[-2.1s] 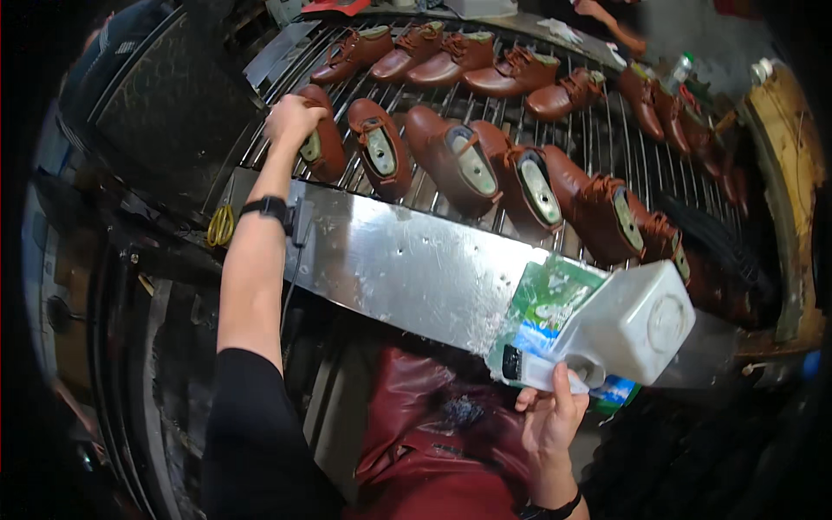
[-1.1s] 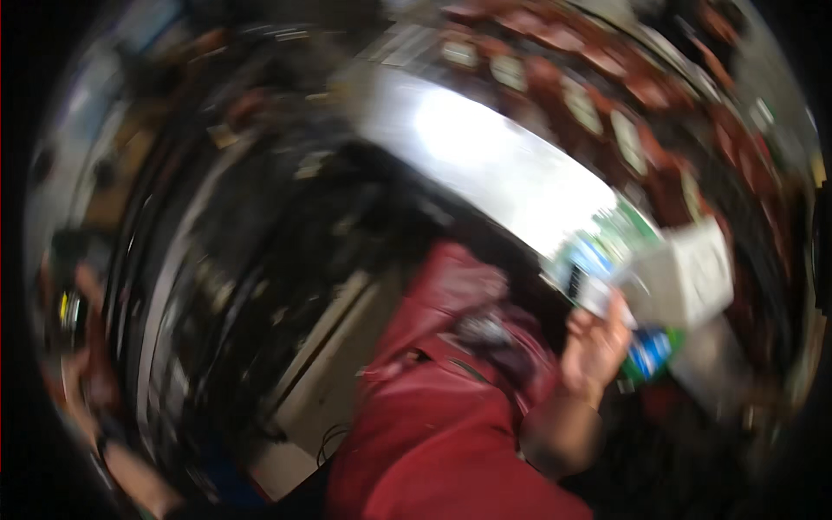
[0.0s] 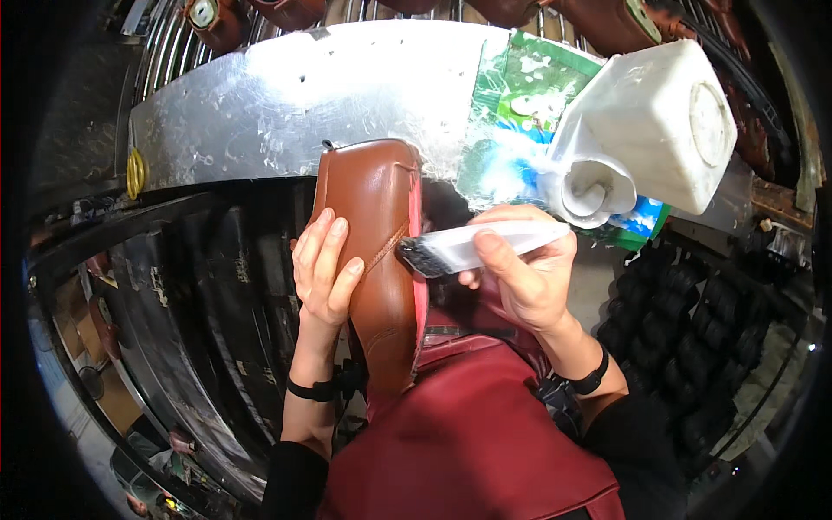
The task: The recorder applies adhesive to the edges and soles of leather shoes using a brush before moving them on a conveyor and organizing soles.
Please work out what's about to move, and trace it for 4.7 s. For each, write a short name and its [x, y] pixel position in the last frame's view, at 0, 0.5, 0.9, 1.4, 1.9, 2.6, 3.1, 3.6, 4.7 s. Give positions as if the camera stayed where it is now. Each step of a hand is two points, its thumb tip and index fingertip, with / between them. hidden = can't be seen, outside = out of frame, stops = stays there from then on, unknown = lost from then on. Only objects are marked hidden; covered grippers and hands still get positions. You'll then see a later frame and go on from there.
white-handled glue brush: [481, 246] [475, 180] [460, 411] [512, 410] [619, 355] [611, 219] [586, 255] [524, 391] [503, 208]
brown leather shoe: [373, 253] [379, 257] [382, 257] [399, 260] [396, 165] [380, 187] [415, 261] [394, 247] [379, 213]
left hand: [361, 260]/[355, 257] [362, 258]/[356, 255] [365, 248]/[354, 238] [367, 242]/[363, 212] [353, 185]/[346, 103] [337, 245]/[321, 173] [373, 318]/[377, 237] [348, 251]/[365, 200] [315, 215]/[343, 184]
right hand: [486, 233]/[479, 222] [470, 174]/[463, 180] [458, 412]/[453, 399] [504, 412]/[505, 399] [590, 417]/[625, 319] [609, 208]/[601, 202] [614, 252]/[592, 246] [507, 391]/[511, 373] [520, 201]/[511, 222]

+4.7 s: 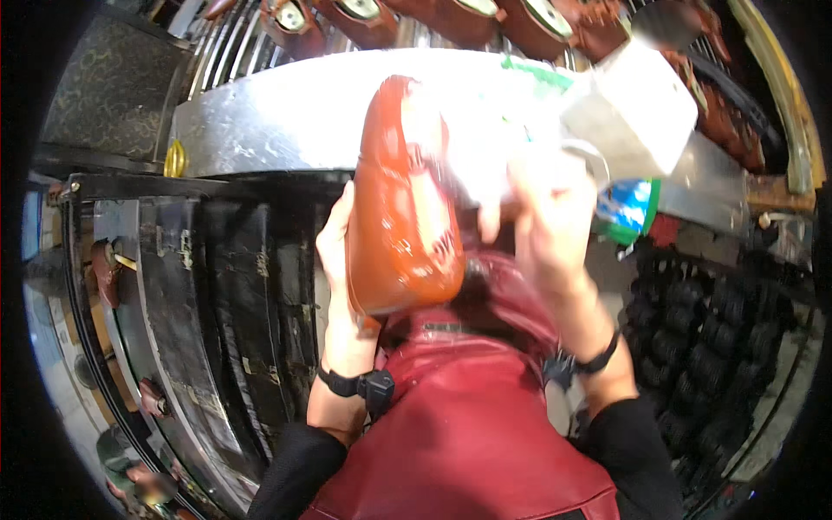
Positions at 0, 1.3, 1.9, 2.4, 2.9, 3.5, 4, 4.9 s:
white-handled glue brush: [501, 175] [512, 226] [611, 212] [576, 200] [469, 186] [476, 295] [502, 266] [527, 116]
brown leather shoe: [403, 201] [268, 40] stops
brown leather shoe: hidden hidden hidden [298, 286] [389, 223] [391, 233] [405, 237] [400, 83]
right hand: [513, 167]/[508, 188] [532, 209]/[518, 205] [604, 206]/[612, 200] [604, 197]/[589, 198] [470, 175]/[464, 176] [469, 306]/[465, 293] [510, 263]/[499, 254] [519, 143]/[511, 108]

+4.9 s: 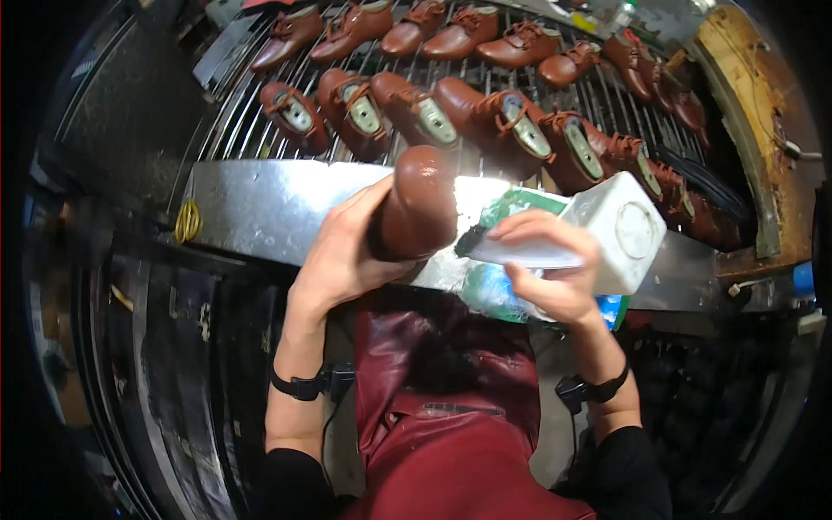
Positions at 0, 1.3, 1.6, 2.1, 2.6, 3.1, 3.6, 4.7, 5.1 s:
white-handled glue brush: [520, 251] [505, 376] [504, 411] [531, 408] [544, 258] [521, 354] [553, 303] hidden hidden
brown leather shoe: [416, 205] [424, 337] [413, 335] [417, 320] [426, 308] [420, 334] [397, 321] [470, 110] hidden
left hand: [407, 262]/[403, 182] [378, 344]/[394, 308] [372, 320]/[387, 292] [373, 292]/[405, 282] [400, 304]/[415, 279] [384, 399]/[358, 340] [386, 385]/[371, 369] [473, 84]/[468, 86] [617, 493]/[615, 489]
right hand: [512, 273]/[508, 245] [509, 379]/[502, 374] [498, 414]/[496, 405] [518, 428]/[516, 402] [540, 269]/[527, 249] [541, 347]/[529, 352] [564, 316]/[565, 294] [502, 482]/[497, 483] [532, 497]/[524, 496]

